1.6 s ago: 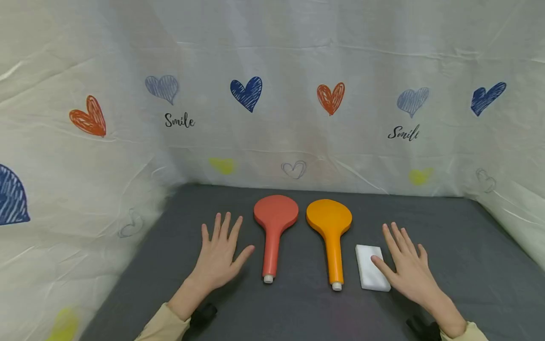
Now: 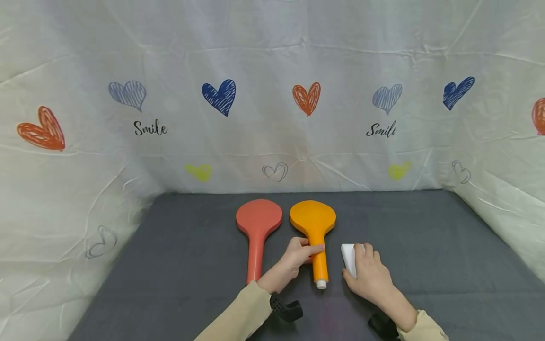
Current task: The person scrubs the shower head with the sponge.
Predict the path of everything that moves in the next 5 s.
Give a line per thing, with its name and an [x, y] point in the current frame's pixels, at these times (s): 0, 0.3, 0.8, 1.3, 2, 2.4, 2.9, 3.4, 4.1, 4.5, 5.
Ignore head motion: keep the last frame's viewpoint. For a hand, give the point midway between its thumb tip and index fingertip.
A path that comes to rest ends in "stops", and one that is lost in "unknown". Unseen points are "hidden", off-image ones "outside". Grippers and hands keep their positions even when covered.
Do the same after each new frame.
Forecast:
orange shower head: [315, 231] [315, 228] [328, 209] [325, 221] [328, 220] [322, 225] [317, 220] [320, 209] [322, 215] [317, 218] [326, 214]
white sponge: [351, 260] [351, 241] [306, 212] [328, 177] [345, 169] [313, 199] [312, 203] [349, 178] [352, 179] [325, 201] [364, 175]
right hand: [331, 255] [328, 239] [290, 223] [307, 190] [323, 174] [301, 208] [303, 213] [326, 190] [331, 190] [312, 213] [347, 178]

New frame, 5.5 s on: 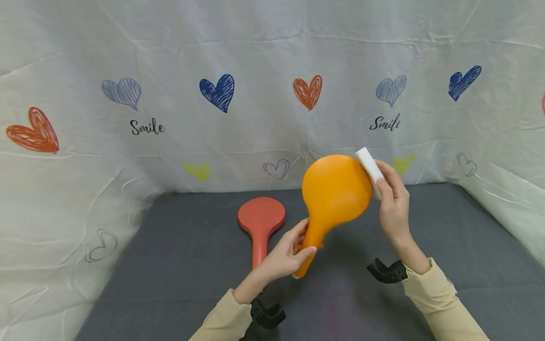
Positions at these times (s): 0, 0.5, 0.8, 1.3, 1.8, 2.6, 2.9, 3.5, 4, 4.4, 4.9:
orange shower head: [329, 207] [324, 196] [332, 212] [328, 206] [327, 211] [323, 212] [311, 223] [316, 201] [313, 212] [326, 216] [319, 225]
white sponge: [370, 171] [372, 186] [361, 173] [374, 176] [349, 178] [342, 181] [317, 202] [369, 183] [325, 200] [357, 174] [317, 200]
left hand: [303, 230] [293, 222] [294, 227] [290, 222] [288, 224] [284, 226] [284, 228] [289, 224] [298, 226] [304, 231] [306, 234]
right hand: [356, 172] [358, 180] [348, 175] [354, 173] [334, 184] [315, 195] [301, 212] [346, 185] [306, 209] [328, 182] [302, 206]

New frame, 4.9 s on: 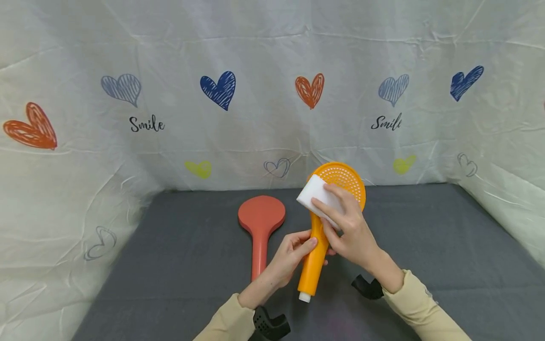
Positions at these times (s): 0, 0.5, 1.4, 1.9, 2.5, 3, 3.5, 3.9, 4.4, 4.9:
orange shower head: [320, 224] [326, 216] [321, 211] [321, 207] [322, 201] [305, 195] [310, 201] [303, 204] [304, 202] [308, 202]
white sponge: [318, 199] [350, 182] [341, 197] [298, 257] [321, 208] [302, 255] [307, 244] [312, 239] [310, 239] [322, 224]
right hand: [303, 206] [326, 187] [319, 204] [288, 267] [302, 224] [291, 265] [293, 258] [299, 252] [296, 252] [303, 240]

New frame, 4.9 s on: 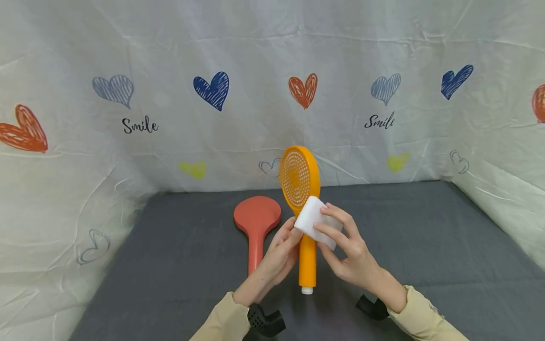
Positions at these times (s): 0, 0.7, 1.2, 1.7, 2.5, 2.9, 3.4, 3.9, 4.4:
orange shower head: [302, 201] [303, 201] [295, 199] [301, 201] [297, 198] [291, 195] [297, 198] [290, 195] [297, 196]
white sponge: [317, 222] [313, 229] [299, 262] [315, 208] [310, 213] [297, 249] [312, 206] [293, 275] [301, 221]
left hand: [290, 220] [292, 224] [284, 221] [293, 225] [290, 220] [282, 216] [289, 219] [279, 213] [283, 218]
right hand: [298, 238] [296, 242] [288, 269] [295, 226] [292, 228] [286, 259] [293, 225] [283, 278] [285, 238]

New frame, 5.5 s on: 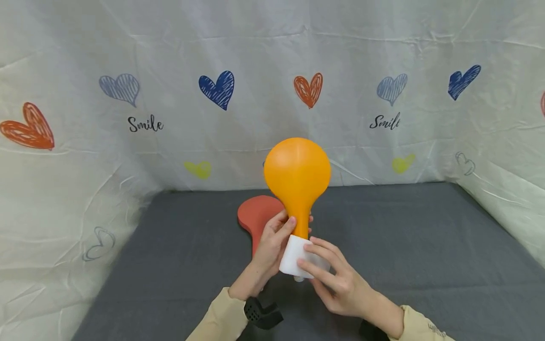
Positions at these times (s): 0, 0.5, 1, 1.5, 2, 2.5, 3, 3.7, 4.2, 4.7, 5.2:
orange shower head: [298, 193] [303, 193] [305, 201] [291, 197] [299, 204] [298, 204] [300, 207] [325, 221] [329, 225] stops
white sponge: [301, 258] [313, 227] [320, 213] [306, 263] [320, 227] [316, 239] [316, 263] [351, 248] [352, 254] [350, 257] [350, 259]
left hand: [285, 212] [287, 211] [290, 214] [281, 210] [288, 213] [290, 215] [290, 217] [300, 224] [304, 227] [305, 230] [297, 232]
right hand: [288, 263] [295, 239] [299, 229] [291, 267] [301, 225] [299, 241] [299, 263] [330, 241] [330, 251] [328, 257] [329, 250]

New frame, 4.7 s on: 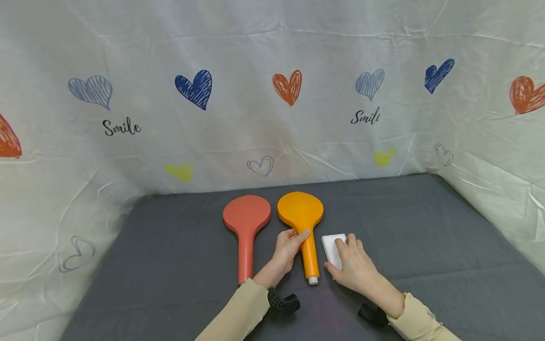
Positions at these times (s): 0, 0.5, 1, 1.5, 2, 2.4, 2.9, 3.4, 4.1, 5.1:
orange shower head: [303, 224] [300, 225] [288, 232] stops
coral red shower head: [246, 227] [246, 227] [246, 227] [245, 229] [247, 225] [268, 202] [294, 215] [296, 201] [291, 216] [295, 202]
white sponge: [335, 252] [334, 254] [333, 256] [333, 253] [335, 243] [311, 218] [300, 171] [272, 214] [289, 181] [275, 216]
left hand: [290, 227] [282, 230] [226, 227] [230, 239] [237, 233] [255, 223] [278, 234] stops
right hand: [313, 253] [314, 246] [314, 243] [312, 249] [315, 240] [291, 224] [281, 186] [262, 221] [275, 194] [268, 223]

